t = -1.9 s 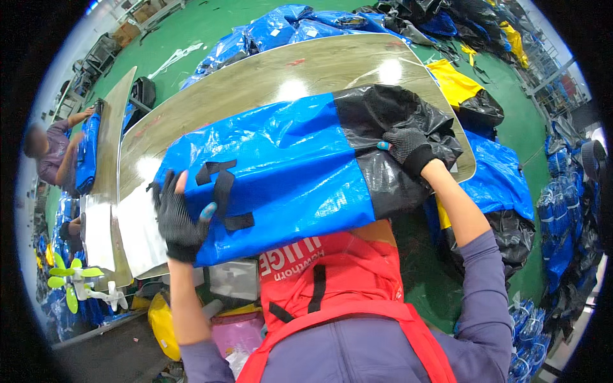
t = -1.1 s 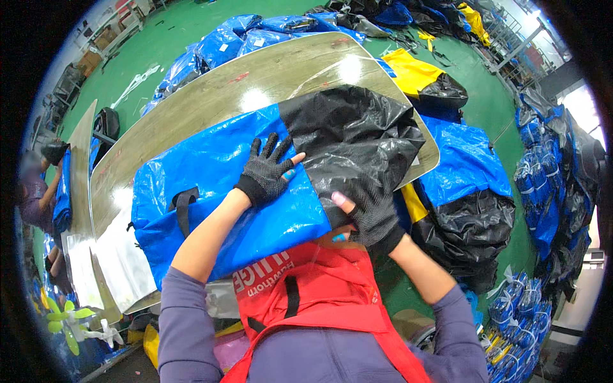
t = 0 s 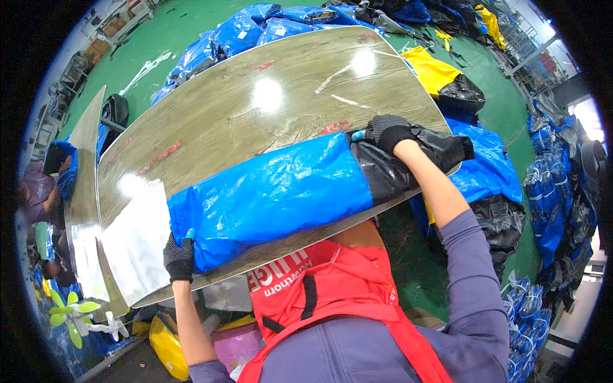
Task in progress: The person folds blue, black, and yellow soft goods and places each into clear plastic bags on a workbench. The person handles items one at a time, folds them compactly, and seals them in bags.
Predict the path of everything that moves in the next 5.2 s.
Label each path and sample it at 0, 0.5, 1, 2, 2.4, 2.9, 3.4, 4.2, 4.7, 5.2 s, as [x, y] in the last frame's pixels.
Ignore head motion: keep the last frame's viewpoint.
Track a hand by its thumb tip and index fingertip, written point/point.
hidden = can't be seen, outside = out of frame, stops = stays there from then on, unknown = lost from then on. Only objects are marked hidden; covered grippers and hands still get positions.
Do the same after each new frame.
blue and black tarp bag: [316, 187] [327, 181] [336, 181] [278, 202] [271, 205] [327, 177] [332, 178] [335, 178] [337, 208] [286, 276]
clear plastic bag: [137, 244] [137, 244] [137, 244] [137, 244] [137, 244] [137, 244] [137, 244] [141, 251] [230, 210] [235, 214]
left hand: [187, 236]/[178, 233] [324, 201]/[309, 165] [381, 188]/[371, 144] [193, 233]/[165, 225] [171, 243]/[179, 228] [337, 179]/[338, 146] [341, 147]/[347, 124] [157, 236]/[153, 235] [257, 208]/[256, 205] [256, 246]/[255, 240]
right hand: [362, 132]/[374, 131] [399, 127]/[411, 115] [429, 158]/[433, 149] [259, 210]/[259, 170] [269, 222]/[264, 194] [301, 235]/[295, 208] [346, 199]/[350, 148] [372, 179]/[366, 171] [378, 197]/[369, 177] [313, 211]/[313, 208]

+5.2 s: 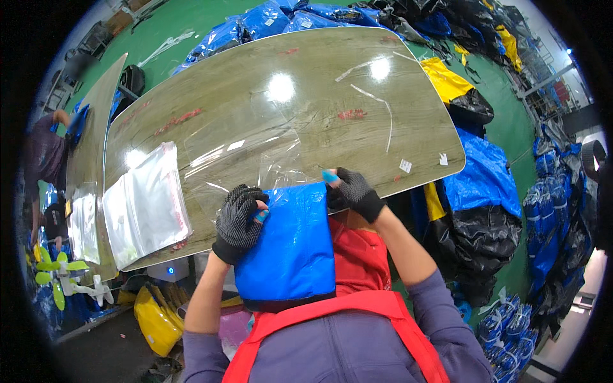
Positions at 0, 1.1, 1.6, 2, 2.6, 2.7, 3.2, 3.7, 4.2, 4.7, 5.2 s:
blue and black tarp bag: [287, 247] [304, 241] [314, 239] [308, 232] [305, 249] [324, 247] [308, 249] [314, 246] [320, 247] [330, 241] [310, 219]
clear plastic bag: [251, 170] [288, 177] [315, 167] [302, 197] [307, 199] [316, 202] [304, 215] [308, 223] [315, 237] [330, 246] [311, 237]
left hand: [262, 212]/[262, 206] [270, 235]/[256, 215] [264, 226]/[263, 214] [299, 290]/[285, 278] [261, 255]/[269, 237] [281, 268]/[273, 237] [260, 253]/[269, 239] [271, 249]/[269, 228] [285, 256]/[281, 236] [280, 260]/[279, 232] [258, 189]/[241, 160]
right hand: [322, 186]/[321, 186] [340, 217]/[337, 199] [355, 230]/[347, 229] [352, 278]/[355, 246] [345, 265]/[335, 246] [346, 254]/[338, 237] [352, 247]/[340, 229] [357, 240]/[345, 220] [351, 231]/[340, 219] [370, 194]/[353, 183] [348, 198]/[347, 167]

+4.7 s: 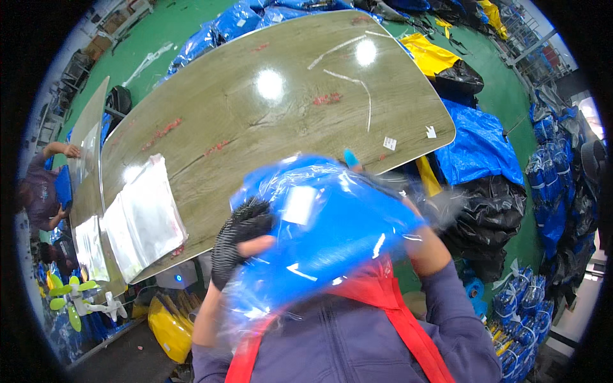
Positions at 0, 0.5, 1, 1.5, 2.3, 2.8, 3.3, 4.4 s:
blue and black tarp bag: [316, 230] [292, 210] [297, 225] [277, 235] [300, 219] [253, 180] [296, 212] [294, 221]
clear plastic bag: [316, 235] [295, 227] [300, 235] [276, 220] [294, 211] [245, 167] [291, 198] [288, 199]
left hand: [269, 254]/[265, 226] [238, 187]/[221, 161] [245, 209]/[244, 207] [224, 125]/[221, 132] [258, 200]/[247, 186] [121, 194]/[150, 170] [224, 153]/[235, 164] [222, 155]/[233, 147]
right hand: [351, 177]/[334, 168] [326, 183]/[323, 152] [330, 180]/[320, 170] [302, 105]/[306, 128] [343, 161]/[336, 166] [363, 88]/[342, 95] [323, 136]/[301, 128] [306, 115]/[311, 106]

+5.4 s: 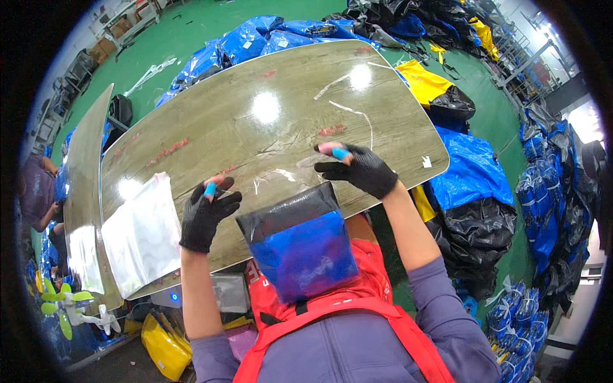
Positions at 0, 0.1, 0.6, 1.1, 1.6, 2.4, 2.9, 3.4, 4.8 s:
blue and black tarp bag: [299, 244] [297, 244] [306, 255] [244, 171] hidden hidden hidden hidden hidden
clear plastic bag: [292, 230] [297, 238] [305, 250] [251, 164] hidden hidden hidden hidden hidden
blue and black tarp bag: [471, 196] [471, 196] [471, 196] [478, 204] [518, 169] [344, 172] [322, 186] [311, 155] [307, 167]
left hand: [213, 193]/[225, 190] [220, 225]/[231, 218] [263, 220]/[247, 197] [193, 141]/[198, 134] [243, 120]/[269, 125] [184, 168]/[181, 150] [147, 211]/[144, 202] [148, 158]/[124, 151] [380, 197]/[380, 166]
right hand: [345, 158]/[327, 159] [349, 197]/[334, 194] [326, 211]/[325, 194] [419, 207]/[425, 200] [432, 180]/[427, 163] [404, 148]/[410, 140] [421, 133]/[427, 106] [414, 103]/[428, 111] [399, 189]/[403, 193]

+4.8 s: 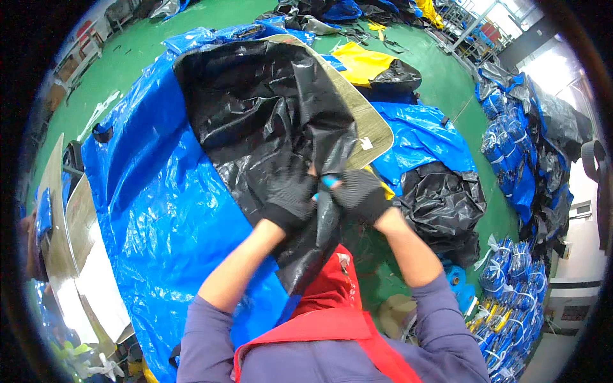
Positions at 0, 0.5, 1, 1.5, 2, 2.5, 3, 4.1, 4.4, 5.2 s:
blue and black tarp bag: [220, 187] [227, 206] [225, 212] [220, 203] [226, 182] [232, 192] [243, 219] [252, 197] [237, 199] [226, 197]
left hand: [320, 193]/[313, 161] [275, 235]/[269, 204] [148, 341]/[145, 342] [314, 273]/[320, 252] [110, 174]/[110, 172] [249, 173]/[244, 144] [180, 240]/[171, 213] [294, 194]/[312, 175] [173, 285]/[182, 264] [196, 213]/[187, 178]
right hand: [334, 182]/[343, 184] [265, 179]/[255, 136] [308, 176]/[293, 135] [255, 132]/[258, 99] [266, 128]/[256, 101] [221, 87]/[218, 77] [281, 159]/[265, 160] [335, 189]/[330, 182] [304, 163]/[315, 159] [295, 166]/[313, 153]

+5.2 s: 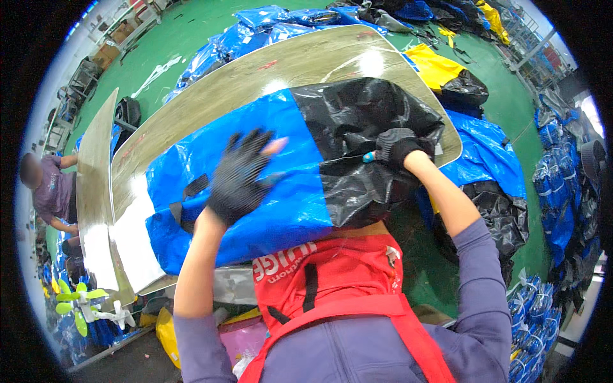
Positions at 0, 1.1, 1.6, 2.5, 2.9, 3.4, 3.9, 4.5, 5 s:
blue and black tarp bag: [297, 172] [319, 192] [313, 183] [333, 174] [342, 169] [296, 196] [287, 209] [325, 166] [346, 168]
left hand: [264, 182]/[263, 146] [189, 253]/[193, 247] [173, 240]/[166, 235] [377, 176]/[362, 134] [381, 173]/[372, 137] [300, 198]/[294, 169] [223, 237]/[189, 230] [274, 216]/[276, 176] [364, 193]/[378, 169]
right hand: [368, 156]/[386, 147] [361, 134]/[375, 132] [361, 123]/[378, 126] [412, 125]/[413, 112] [435, 136]/[439, 129] [311, 207]/[307, 171] [288, 196]/[280, 163] [300, 212]/[291, 196] [338, 227]/[332, 205]

